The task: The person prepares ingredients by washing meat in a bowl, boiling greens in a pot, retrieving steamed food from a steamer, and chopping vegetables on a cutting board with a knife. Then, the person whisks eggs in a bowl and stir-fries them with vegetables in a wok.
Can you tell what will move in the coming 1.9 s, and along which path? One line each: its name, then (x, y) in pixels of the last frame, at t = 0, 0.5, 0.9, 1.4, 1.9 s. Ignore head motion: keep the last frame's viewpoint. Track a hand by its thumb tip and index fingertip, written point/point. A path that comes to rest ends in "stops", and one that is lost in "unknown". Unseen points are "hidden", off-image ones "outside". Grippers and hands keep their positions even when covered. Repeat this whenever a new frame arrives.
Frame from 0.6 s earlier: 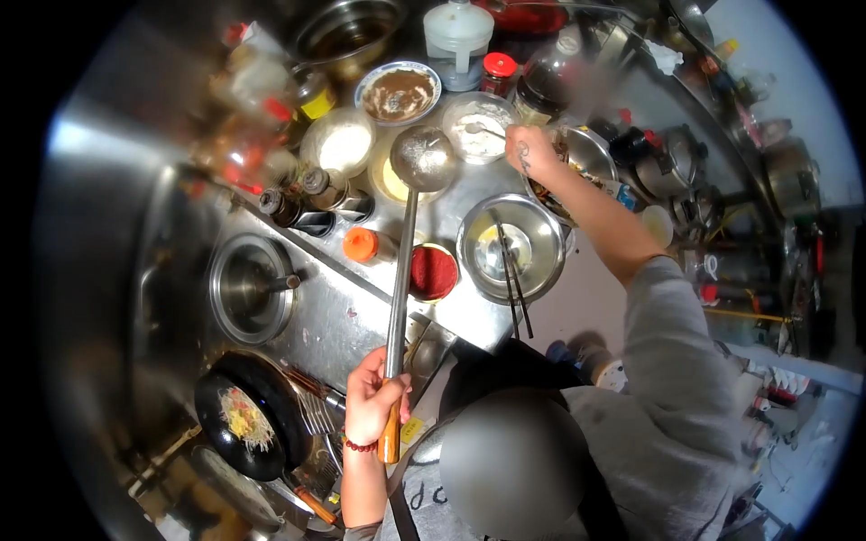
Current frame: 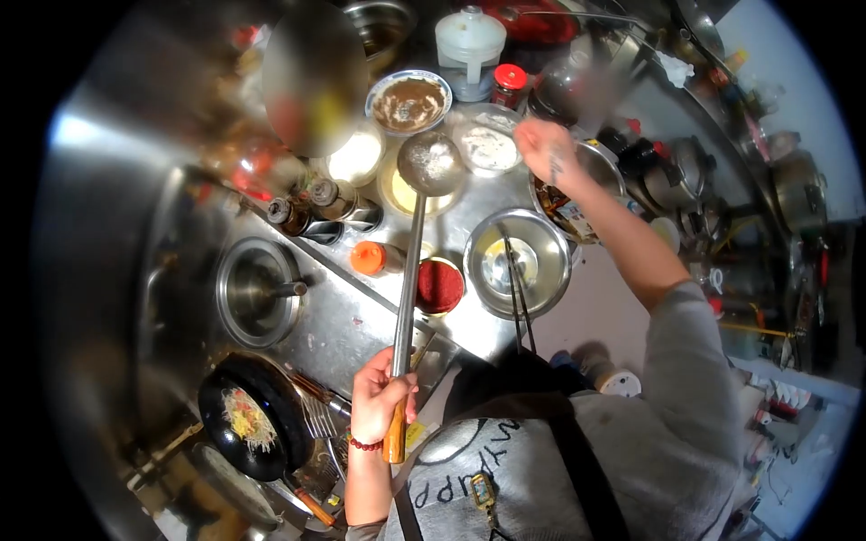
long steel ladle with wooden grip: (411, 270) (405, 275) (403, 272) (318, 405) (268, 473)
left hand: (410, 383)/(414, 357) (407, 399)/(409, 371) (411, 384)/(415, 357) (343, 498)/(346, 461) (305, 508)/(302, 502)
right hand: (519, 137)/(515, 137) (444, 121)/(441, 120) (450, 121)/(450, 125) (454, 324)/(449, 308) (323, 487)/(318, 474)

